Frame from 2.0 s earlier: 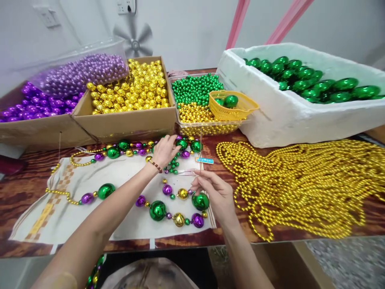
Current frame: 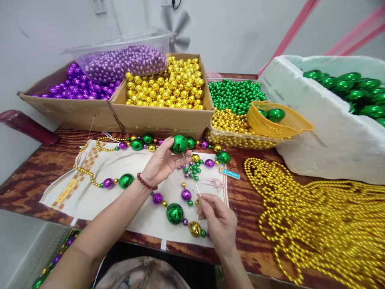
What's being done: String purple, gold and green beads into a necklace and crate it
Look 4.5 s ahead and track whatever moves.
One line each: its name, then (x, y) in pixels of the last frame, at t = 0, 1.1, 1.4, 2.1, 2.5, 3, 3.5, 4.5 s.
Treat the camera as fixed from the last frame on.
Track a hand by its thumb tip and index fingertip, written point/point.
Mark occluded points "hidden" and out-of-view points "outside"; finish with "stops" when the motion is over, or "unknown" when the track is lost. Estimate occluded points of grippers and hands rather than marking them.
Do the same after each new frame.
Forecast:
large green bead: (179, 144) (219, 170) (227, 173) (201, 183) (200, 185) (197, 186) (196, 186) (187, 164)
beading needle: (196, 187) (217, 174) (229, 155) (194, 172) (191, 173) (188, 175) (187, 174) (185, 140)
left hand: (174, 139)/(179, 139) (179, 167)/(183, 159) (165, 177)/(171, 175) (179, 153)/(182, 150) (176, 152)/(179, 150) (173, 150)/(176, 150) (174, 151)/(175, 151) (192, 143)/(193, 148)
right hand: (201, 199)/(196, 198) (217, 182)/(217, 186) (225, 187)/(226, 189) (210, 195)/(208, 200) (208, 196)/(207, 202) (206, 196)/(205, 203) (205, 198)/(203, 205) (198, 168)/(196, 166)

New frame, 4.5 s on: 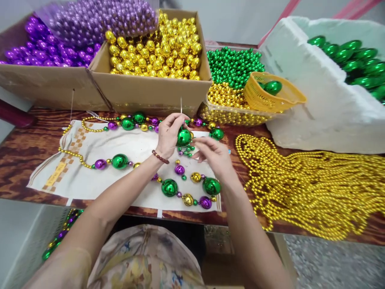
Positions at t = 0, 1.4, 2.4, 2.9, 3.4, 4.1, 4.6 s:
large green bead: (183, 137) (166, 161) stops
beading needle: (181, 112) (203, 120) (284, 77) (200, 119) (180, 157) (176, 156) (192, 131)
medium gold bead: (167, 140) (167, 140) (168, 140) (162, 137) (154, 125) (158, 127) (195, 149)
left hand: (188, 116)/(189, 121) (166, 148)/(169, 148) (168, 136)/(162, 135) (166, 137)/(163, 131) (148, 119)/(155, 119) (154, 119)/(158, 118) (177, 140)/(180, 138)
right hand: (194, 142)/(192, 141) (243, 73)/(241, 84) (232, 135)/(232, 126) (199, 150)/(196, 148) (186, 164)/(181, 163) (182, 164)/(177, 164) (196, 159)/(192, 160)

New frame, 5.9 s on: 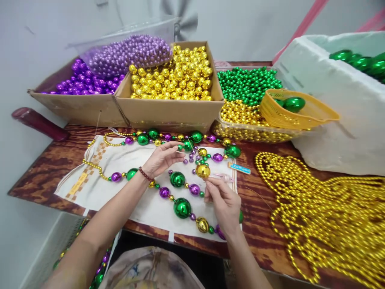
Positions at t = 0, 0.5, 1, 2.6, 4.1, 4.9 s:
beading needle: (195, 153) (185, 165) (184, 160) (209, 156) (193, 164) (190, 163)
medium gold bead: (203, 171) (192, 174) (187, 168) (212, 170) (197, 175) (196, 173)
small green bead: (180, 149) (171, 147) (178, 150) (210, 161) hidden hidden
left hand: (179, 147)/(182, 145) (171, 147)/(173, 143) (184, 154)/(180, 142) (111, 84)/(110, 75) (166, 129)/(174, 135) (173, 131)/(178, 138)
right hand: (208, 183)/(203, 182) (199, 185)/(193, 183) (194, 182)/(188, 178) (210, 176)/(209, 181) (203, 182)/(201, 189) (200, 179)/(198, 185)

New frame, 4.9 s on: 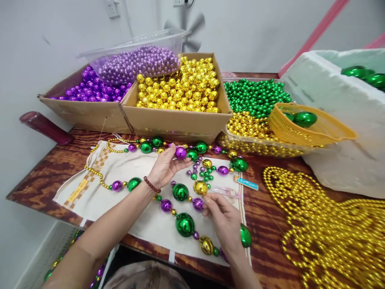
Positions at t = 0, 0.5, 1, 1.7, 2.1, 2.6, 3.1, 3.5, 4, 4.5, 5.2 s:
beading needle: (195, 177) (197, 172) (200, 145) (221, 146) (194, 166) (154, 173) (162, 174) (168, 175) (177, 177) (197, 187) (175, 194)
medium gold bead: (201, 188) (203, 185) (205, 174) (191, 165) (174, 164) (143, 164) (147, 169) (147, 169) (146, 164) (147, 173) (162, 175)
small green bead: hidden (198, 174) (201, 162) (185, 157) (177, 154) (145, 156) (155, 159) (162, 160) stops
medium purple bead: (180, 153) (193, 163) (201, 152) (209, 153) (182, 147) (143, 148) (153, 156) (165, 161) (181, 167) stops
left hand: (179, 143)/(183, 150) (193, 154)/(197, 157) (202, 141)/(207, 144) (217, 149)/(218, 157) (187, 140)/(189, 145) (145, 140)/(149, 144) (154, 151)/(155, 155) (147, 159)/(148, 155) (151, 167)/(149, 164) (151, 171)/(150, 165) (163, 171)/(166, 165)
right hand: (205, 195)/(202, 201) (207, 196)/(206, 196) (202, 180)/(204, 185) (231, 136)/(226, 141) (197, 167)/(194, 167) (156, 177)/(153, 179) (157, 177)/(155, 176) (159, 170)/(155, 170) (191, 173)/(190, 175) (205, 181)/(205, 180) (184, 206)/(182, 205)

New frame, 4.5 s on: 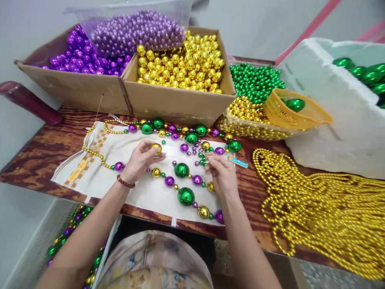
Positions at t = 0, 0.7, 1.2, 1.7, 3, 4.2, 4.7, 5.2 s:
beading needle: (200, 164) (180, 170) (183, 173) (183, 174) (214, 167) (187, 167) (189, 166) (185, 165)
medium gold bead: (156, 149) (171, 151) (165, 146) (167, 147) (210, 183) (193, 177) stops
left hand: (160, 148)/(156, 144) (171, 148)/(173, 144) (160, 139)/(166, 141) (165, 142)/(168, 141) (206, 159)/(205, 161) (180, 139)/(178, 139) (179, 140)/(177, 141) (179, 142)/(181, 139)
right hand: (209, 158)/(208, 157) (190, 180)/(186, 179) (191, 187)/(189, 191) (188, 187)/(185, 191) (207, 192)/(206, 195) (198, 190)/(194, 188) stops

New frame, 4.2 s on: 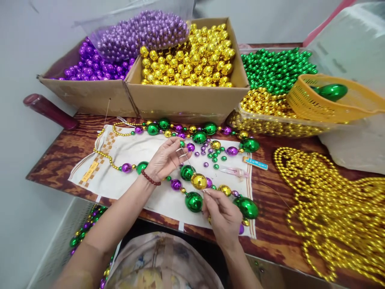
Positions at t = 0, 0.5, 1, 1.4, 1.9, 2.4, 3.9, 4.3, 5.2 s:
beading needle: (192, 170) (195, 169) (191, 167) (193, 158) (196, 160) (186, 170) (189, 128) (231, 127) (320, 106)
medium gold bead: (199, 181) (202, 182) (199, 182) (201, 176) (204, 177) (193, 180) (191, 157) (196, 154) hidden
medium purple bead: (191, 148) (187, 147) (184, 145) (181, 145) (179, 143) (170, 140) (190, 136) (212, 135) (203, 147)
left hand: (183, 140)/(181, 140) (183, 141)/(180, 142) (182, 144)/(185, 140) (181, 146)/(182, 140) (183, 146)/(181, 135) (168, 138)/(171, 138) (191, 127)/(196, 128) (224, 139)/(224, 140) (212, 150)/(212, 145)
right hand: (206, 195)/(200, 193) (208, 195)/(203, 193) (205, 194)/(200, 195) (207, 187)/(203, 190) (209, 188)/(205, 190) (199, 191)/(196, 192) (197, 166)/(201, 167) (235, 116)/(231, 121) (298, 113)/(296, 122)

